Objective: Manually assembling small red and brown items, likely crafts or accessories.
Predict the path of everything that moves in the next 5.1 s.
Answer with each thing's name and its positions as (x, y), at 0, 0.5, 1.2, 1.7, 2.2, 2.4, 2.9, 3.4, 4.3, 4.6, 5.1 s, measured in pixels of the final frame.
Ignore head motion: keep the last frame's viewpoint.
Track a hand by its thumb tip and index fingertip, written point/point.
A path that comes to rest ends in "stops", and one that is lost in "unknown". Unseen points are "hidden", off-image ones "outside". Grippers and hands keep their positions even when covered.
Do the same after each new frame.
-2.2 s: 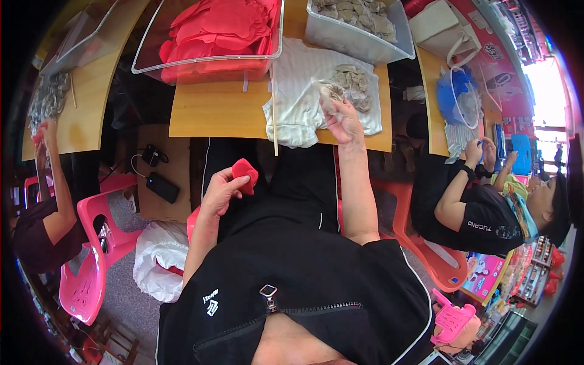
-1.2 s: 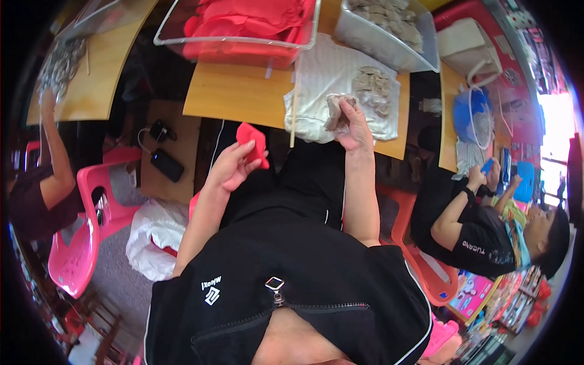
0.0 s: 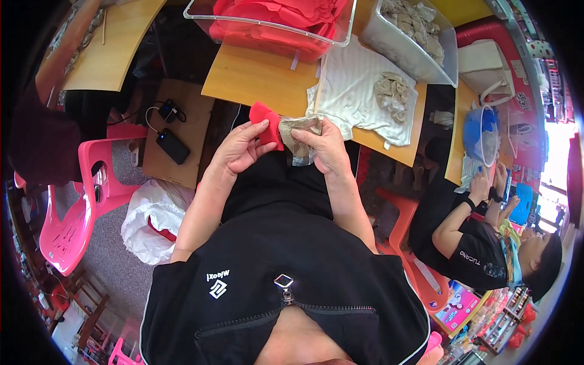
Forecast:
red fabric pouch: (266, 124) (272, 127) (269, 133) (282, 118) (281, 121) (272, 127) (276, 123) (276, 120) (275, 122) (269, 121) (273, 116)
brown filling in clear plastic packet: (300, 137) (298, 138) (293, 144) (294, 139) (295, 141) (291, 143) (292, 141) (291, 140) (292, 134) (288, 134) (287, 133)
left hand: (262, 120)/(270, 118) (273, 128)/(278, 126) (280, 140)/(277, 138) (278, 135)/(275, 131) (278, 132)/(277, 128) (272, 125)/(271, 114) (283, 130)/(281, 118) (284, 129)/(282, 116) (280, 118)/(287, 116) (272, 114)/(278, 111) (280, 117)/(285, 114)
right hand: (296, 132)/(299, 118) (289, 132)/(295, 123) (283, 137)/(282, 128) (289, 126)/(292, 119) (286, 129)/(293, 122) (283, 132)/(288, 124) (287, 129)/(294, 124) (295, 120)/(294, 119) (290, 120)/(294, 118) (286, 121)/(291, 114) (287, 121)/(284, 116)

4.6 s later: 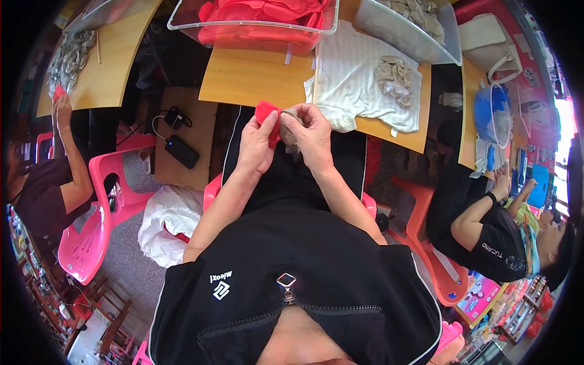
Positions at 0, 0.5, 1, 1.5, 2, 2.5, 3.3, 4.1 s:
brown filling in clear plastic packet: (288, 130) (287, 129) (289, 127) (287, 129) (292, 134) (289, 136) (292, 127) (285, 119)
left hand: (271, 112)/(276, 108) (277, 114)/(284, 111) (273, 112)/(284, 110) (277, 116)/(287, 114) (281, 122)/(289, 120) (282, 126)/(287, 121) (276, 118)/(286, 119) (246, 105)/(263, 102)
right hand: (285, 117)/(290, 109) (286, 117)/(283, 113) (284, 118)/(295, 110) (285, 121)/(289, 111) (288, 117)/(289, 110) (288, 117)/(294, 106) (286, 113)/(292, 106) (285, 125)/(279, 114)

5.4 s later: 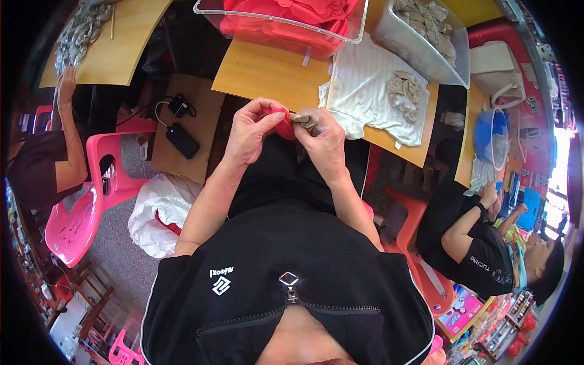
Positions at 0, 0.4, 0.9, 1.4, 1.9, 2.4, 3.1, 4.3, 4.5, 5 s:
red fabric pouch: (284, 124) (283, 123) (288, 125) (282, 130) (282, 129) (277, 121) (280, 112) (278, 110) (279, 112) (279, 115)
right hand: (297, 124)/(300, 112) (294, 123)/(298, 113) (301, 118)/(309, 110) (297, 128)/(296, 123) (296, 120)/(296, 111) (293, 125)/(292, 117) (298, 121)/(289, 119) (295, 120)/(298, 108) stops

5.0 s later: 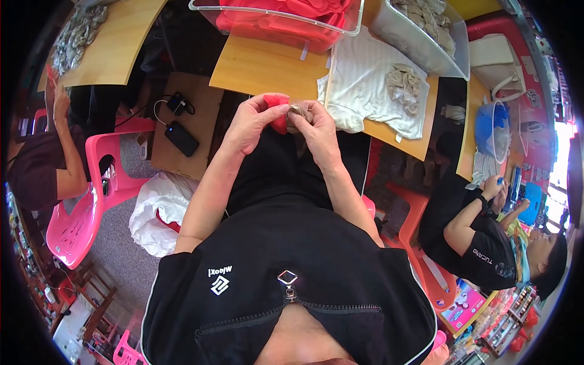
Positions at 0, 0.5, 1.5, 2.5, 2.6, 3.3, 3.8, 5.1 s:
red fabric pouch: (277, 109) (278, 120) (285, 131) (280, 127) (280, 127) (286, 101) (296, 103) (283, 110)
left hand: (284, 106)/(285, 99) (280, 102)/(282, 99) (290, 114)/(298, 110) (280, 105)/(288, 102) (280, 105)/(289, 102) (288, 113)/(285, 109) (291, 114)/(291, 108) (283, 95)/(285, 90)
right hand: (293, 113)/(293, 104) (291, 124)/(291, 116) (287, 118)/(295, 105) (290, 123)/(289, 117) (290, 122)/(289, 116) (298, 115)/(299, 111) (303, 112)/(309, 109) (295, 114)/(297, 106)

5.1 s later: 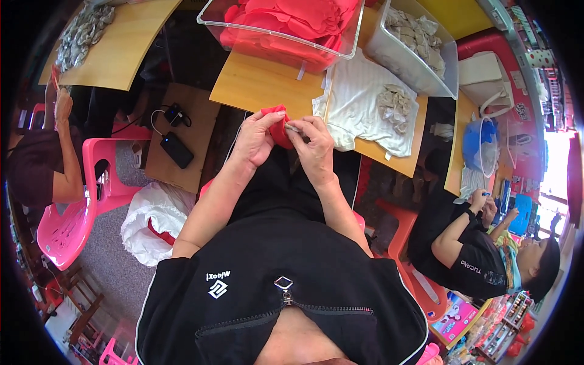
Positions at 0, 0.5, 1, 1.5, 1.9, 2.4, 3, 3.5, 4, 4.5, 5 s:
red fabric pouch: (278, 128) (283, 109) (292, 122) (282, 127) (282, 126) (274, 121) (265, 123) (286, 87) (283, 90) (269, 111) (273, 101)
brown filling in clear plastic packet: (293, 130) (292, 123) (307, 126) (299, 126) (297, 123) (287, 124) (274, 126) hidden hidden hidden hidden
left hand: (279, 113)/(281, 108) (281, 115)/(285, 105) (296, 133)/(295, 124) (298, 141)/(294, 123) (282, 110)/(289, 109) (279, 108)/(287, 109) (257, 106)/(270, 102) (232, 117)/(247, 109) (253, 122)/(263, 115) (261, 105)/(269, 102) (256, 100)/(264, 92)
right hand: (290, 132)/(293, 124) (293, 120)/(290, 113) (301, 123)/(311, 117) (297, 126)/(298, 121) (296, 122)/(299, 116) (285, 130)/(284, 120) (271, 135)/(275, 120) (296, 96)/(295, 83) (297, 100)/(295, 88) (282, 124)/(276, 108) (282, 121)/(279, 106)

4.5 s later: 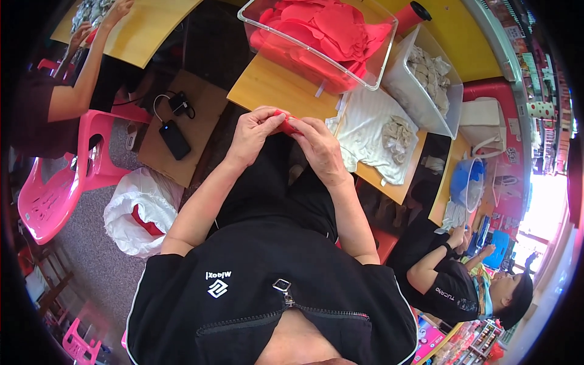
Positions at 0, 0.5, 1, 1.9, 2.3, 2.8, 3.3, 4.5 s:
red fabric pouch: (287, 123) (293, 114) (310, 86) (315, 110) (309, 101) (300, 118) (285, 129) (290, 145)
left hand: (280, 116)/(286, 113) (276, 110)/(285, 103) (266, 121)/(273, 117) (265, 114)/(275, 105) (252, 122)/(261, 120) (272, 124)/(277, 120) (275, 123)/(279, 117) (283, 136)/(287, 133)
right hand: (297, 138)/(295, 122) (297, 135)/(298, 120) (315, 103)/(319, 92) (311, 120)/(322, 112) (313, 111)/(320, 102) (303, 128)/(306, 115) (292, 141)/(296, 131) (301, 144)/(305, 141)

